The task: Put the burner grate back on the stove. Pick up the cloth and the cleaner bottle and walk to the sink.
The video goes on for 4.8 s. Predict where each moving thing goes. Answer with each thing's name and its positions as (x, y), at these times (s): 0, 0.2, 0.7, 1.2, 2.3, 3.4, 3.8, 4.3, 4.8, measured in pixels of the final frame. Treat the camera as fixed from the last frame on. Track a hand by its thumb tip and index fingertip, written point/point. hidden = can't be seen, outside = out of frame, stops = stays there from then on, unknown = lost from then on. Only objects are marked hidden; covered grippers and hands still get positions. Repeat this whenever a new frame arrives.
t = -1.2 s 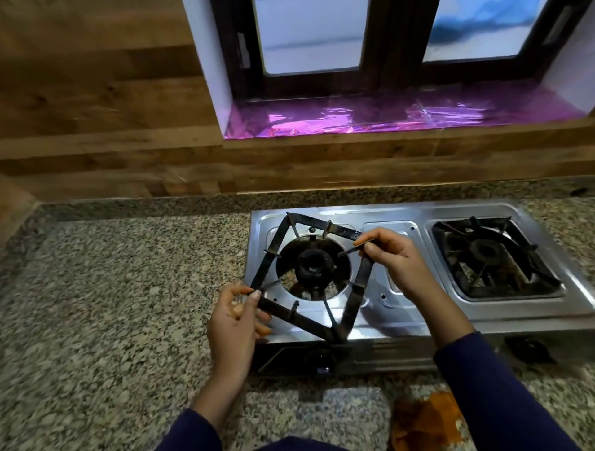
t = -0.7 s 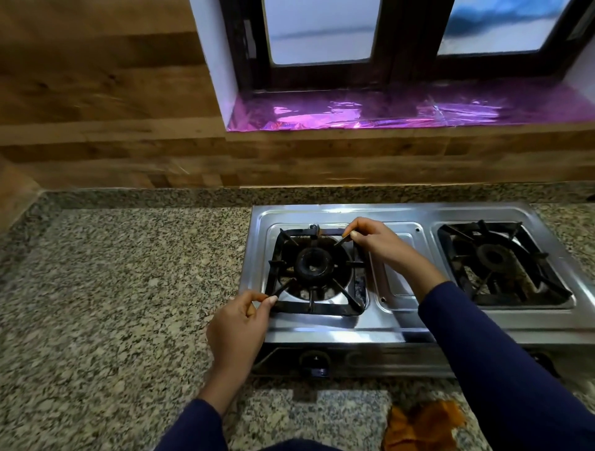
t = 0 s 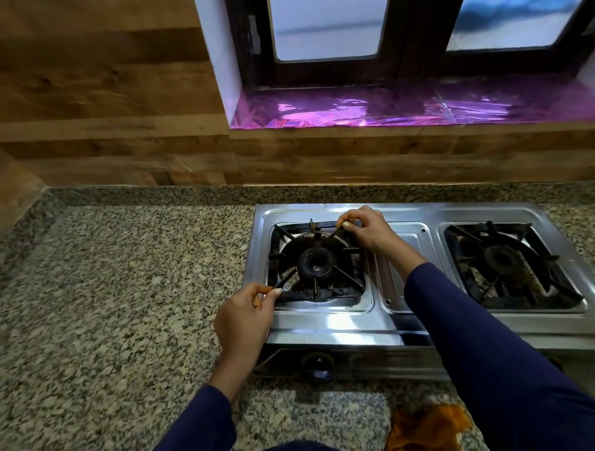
orange cloth: (427, 429) (427, 429) (427, 429) (427, 429) (420, 437) outside outside outside outside
left hand: (278, 290)/(272, 298) (280, 292)/(274, 298) (279, 292)/(271, 299) (281, 290)/(271, 296) outside outside outside outside outside
right hand: (343, 224)/(336, 226) (343, 224)/(338, 227) (350, 229)/(343, 231) (353, 229)/(343, 229) (409, 433)/(435, 429) outside outside outside unknown

